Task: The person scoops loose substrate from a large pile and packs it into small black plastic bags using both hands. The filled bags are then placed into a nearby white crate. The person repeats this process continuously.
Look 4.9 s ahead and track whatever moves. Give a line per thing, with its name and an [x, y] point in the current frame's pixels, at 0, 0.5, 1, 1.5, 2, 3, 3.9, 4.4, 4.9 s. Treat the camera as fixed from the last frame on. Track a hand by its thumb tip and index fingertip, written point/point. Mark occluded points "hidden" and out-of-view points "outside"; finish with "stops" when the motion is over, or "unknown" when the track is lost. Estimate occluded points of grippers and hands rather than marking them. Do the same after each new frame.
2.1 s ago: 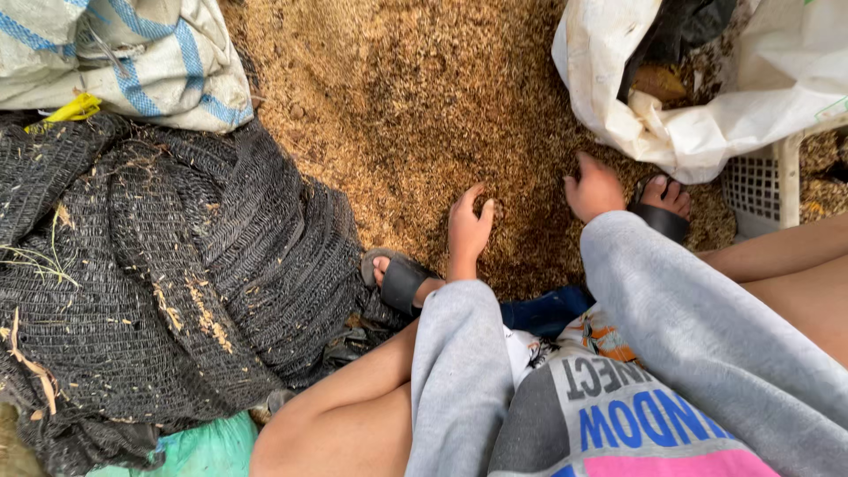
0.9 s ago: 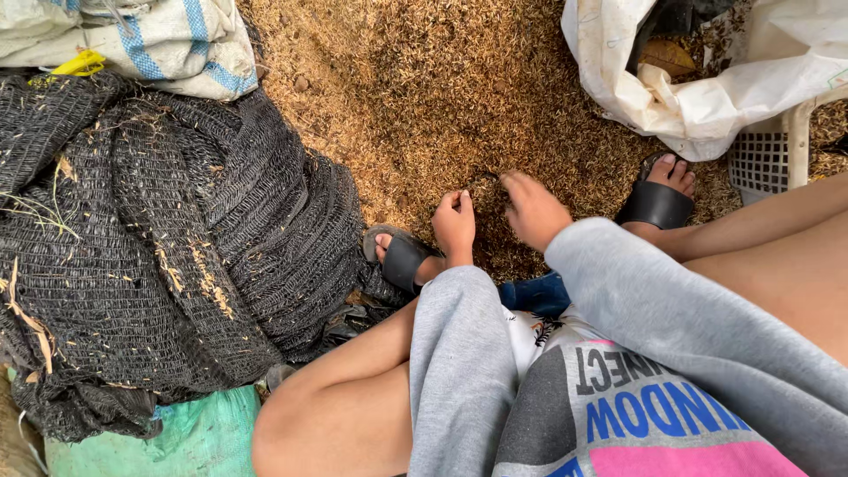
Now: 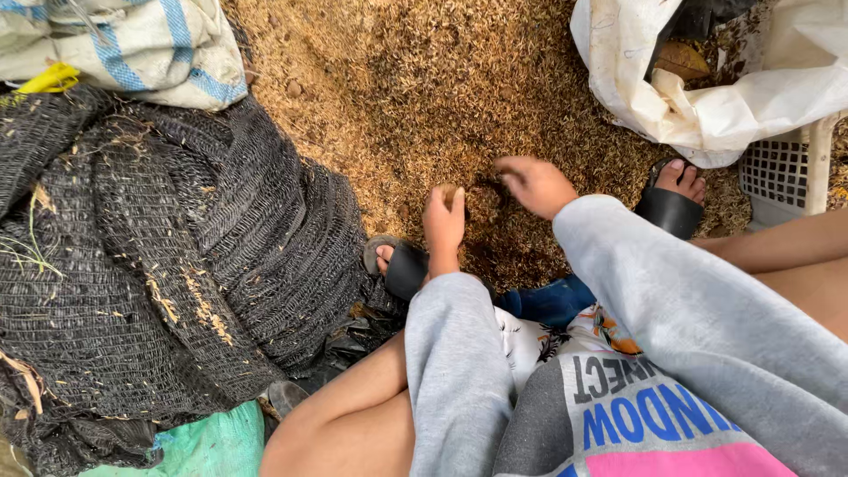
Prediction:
small black plastic bag: [482, 201] [493, 206] [489, 208] [491, 214] [493, 202] [499, 204] [490, 215] [496, 209] [501, 210]
left hand: [460, 189]/[453, 190] [471, 196]/[462, 203] [476, 205]/[471, 207] [477, 205]/[470, 207] [478, 216]/[485, 223] [497, 196]/[494, 184] [478, 202]/[470, 185] [486, 194]/[491, 187] [486, 191]/[489, 186]
right hand: [502, 180]/[492, 159] [522, 216]/[523, 204] [509, 233]/[489, 200] [519, 232]/[485, 208] [494, 226]/[489, 217] [512, 261]/[499, 244] [514, 225]/[502, 199] [502, 257]/[488, 218] [514, 215]/[498, 197]

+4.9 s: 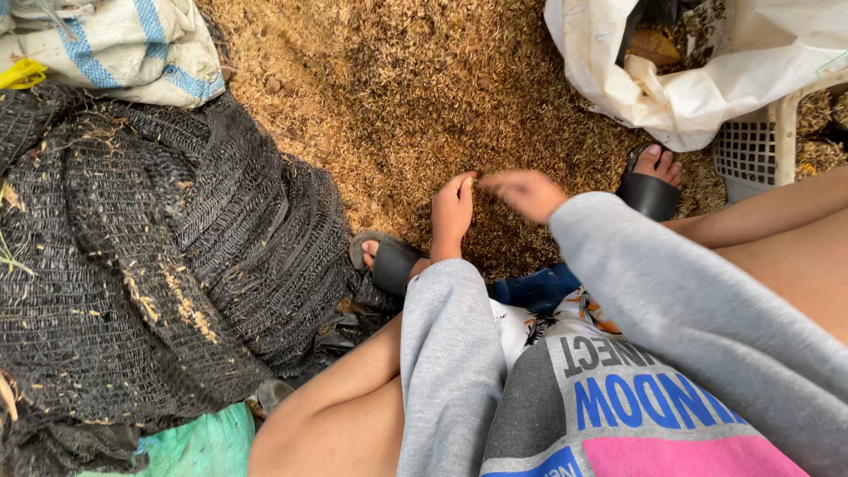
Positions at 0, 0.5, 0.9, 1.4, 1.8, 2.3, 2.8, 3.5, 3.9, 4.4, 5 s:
small black plastic bag: [485, 197] [475, 207] [473, 200] [471, 196] [474, 205] [465, 203] [476, 203] [467, 201] [471, 201] [470, 204] [473, 212]
left hand: [469, 179]/[472, 174] [453, 201]/[448, 199] [458, 212]/[457, 231] [467, 213]/[471, 222] [457, 212]/[451, 222] [459, 208]/[456, 211] [462, 198]/[456, 190] [470, 220]/[475, 231] [472, 215]/[474, 224] [472, 223]/[480, 232] [471, 195]/[467, 190]
right hand: [498, 201]/[481, 184] [513, 212]/[508, 203] [492, 201]/[482, 183] [476, 216]/[475, 211] [490, 225]/[480, 190] [487, 235]/[462, 202] [505, 198]/[497, 181] [497, 217]/[473, 184] [494, 220]/[464, 195] [470, 219]/[465, 214] [519, 241]/[504, 225]

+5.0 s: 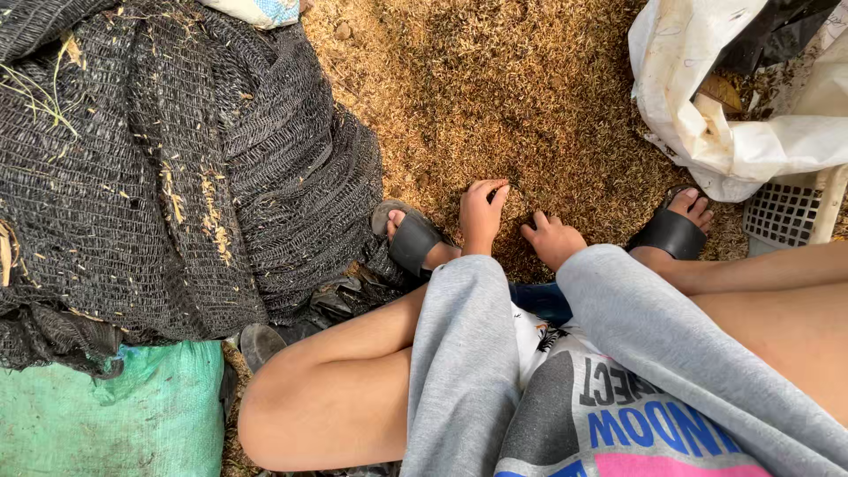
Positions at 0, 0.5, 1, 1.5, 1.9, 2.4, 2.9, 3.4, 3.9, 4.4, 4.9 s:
small black plastic bag: [505, 203] [509, 205] [494, 201] [507, 207] [507, 198] [508, 197] [527, 166] outside outside hidden hidden
left hand: [508, 186]/[504, 180] [509, 186]/[499, 186] [490, 200]/[486, 210] [494, 198]/[490, 211] [506, 214]/[514, 229] [496, 190]/[489, 188] [501, 162]/[500, 154] [460, 157]/[463, 145] [477, 146]/[490, 144] [505, 150]/[518, 148] [484, 160]/[491, 160]
right hand: [539, 244]/[528, 226] [518, 205]/[509, 190] [518, 229]/[497, 196] [517, 220]/[498, 189] [512, 208]/[512, 173] [511, 207]/[522, 179] [515, 174]/[524, 147] outside outside outside outside

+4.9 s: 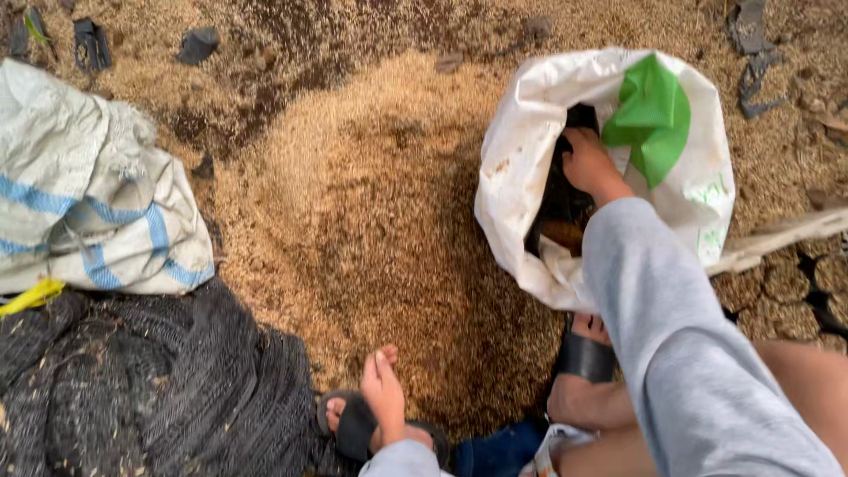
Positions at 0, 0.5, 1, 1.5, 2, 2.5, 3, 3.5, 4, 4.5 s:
small black plastic bag: hidden [600, 138] [431, 358] [426, 386] [411, 388] [349, 376] [394, 371] [418, 379] [419, 385] [416, 375]
left hand: [380, 352]/[389, 347] [399, 333]/[409, 328] [413, 363]/[414, 346] [397, 369]/[399, 362] [394, 391]/[394, 385] [348, 380]/[342, 368] [385, 378]/[380, 360] [429, 391]/[417, 367] [424, 395]/[407, 370] [410, 387]/[405, 369]
right hand: [567, 156]/[567, 132] [600, 159]/[602, 154] [445, 378]/[446, 362] [431, 389]/[425, 370] [424, 389]/[421, 368] [389, 285]/[389, 260] [419, 333]/[415, 309] [422, 383]/[428, 358] [427, 368]/[423, 366] [433, 363]/[430, 348]

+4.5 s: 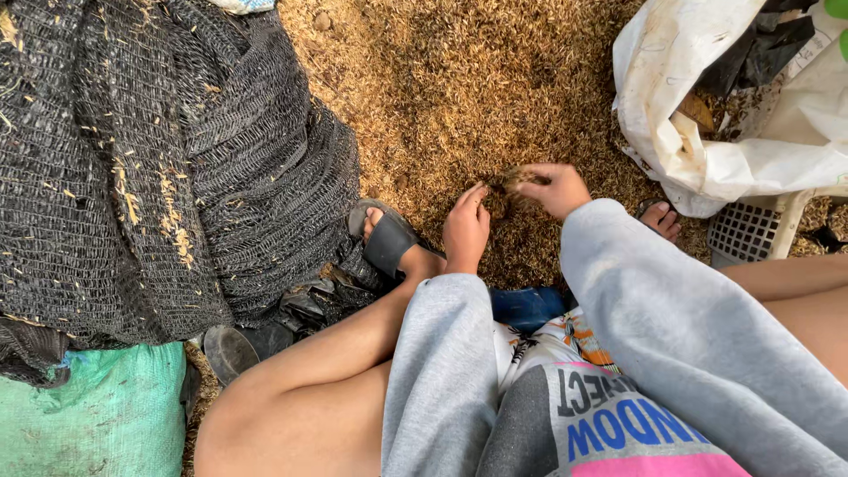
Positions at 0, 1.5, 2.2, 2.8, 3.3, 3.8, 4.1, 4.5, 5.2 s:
small black plastic bag: [493, 197] [490, 204] [501, 202] [505, 215] [498, 228] [495, 218] [496, 223] [479, 227] [486, 222]
left hand: [482, 208]/[483, 188] [488, 210]/[468, 208] [493, 204]/[485, 207] [507, 211]/[498, 197] [488, 219]/[490, 210] [503, 221]/[511, 208] [492, 212]/[490, 206] [478, 231]/[469, 230] [481, 233]/[470, 236]
right hand: [517, 192]/[515, 178] [508, 234]/[495, 217] [505, 233]/[496, 211] [507, 254]/[501, 223] [503, 237]/[500, 227] [541, 218]/[525, 199] [519, 221]/[520, 199] [493, 245]/[489, 217] [499, 239]/[489, 225]

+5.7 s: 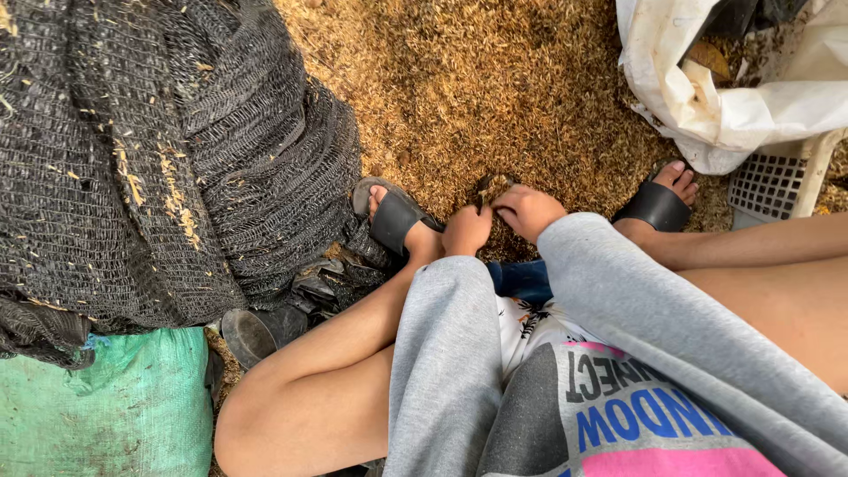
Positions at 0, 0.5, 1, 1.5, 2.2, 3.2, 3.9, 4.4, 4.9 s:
small black plastic bag: [494, 193] [502, 194] [514, 196] [496, 199] [498, 193] [492, 198] [497, 200] [500, 199] [491, 200]
left hand: [486, 210]/[476, 217] [500, 188]/[496, 174] [508, 181]/[502, 178] [488, 193]/[478, 199] [491, 195]/[485, 201] [490, 211]/[487, 217] [485, 199]/[476, 194] [492, 190]/[491, 181] [481, 189]/[475, 178]
right hand: [503, 214]/[495, 204] [539, 216]/[540, 182] [536, 199]/[537, 183] [507, 211]/[500, 182] [522, 231]/[498, 201] [502, 214]/[499, 209] [511, 211]/[521, 196] [536, 245]/[531, 214] [503, 197]/[500, 180]

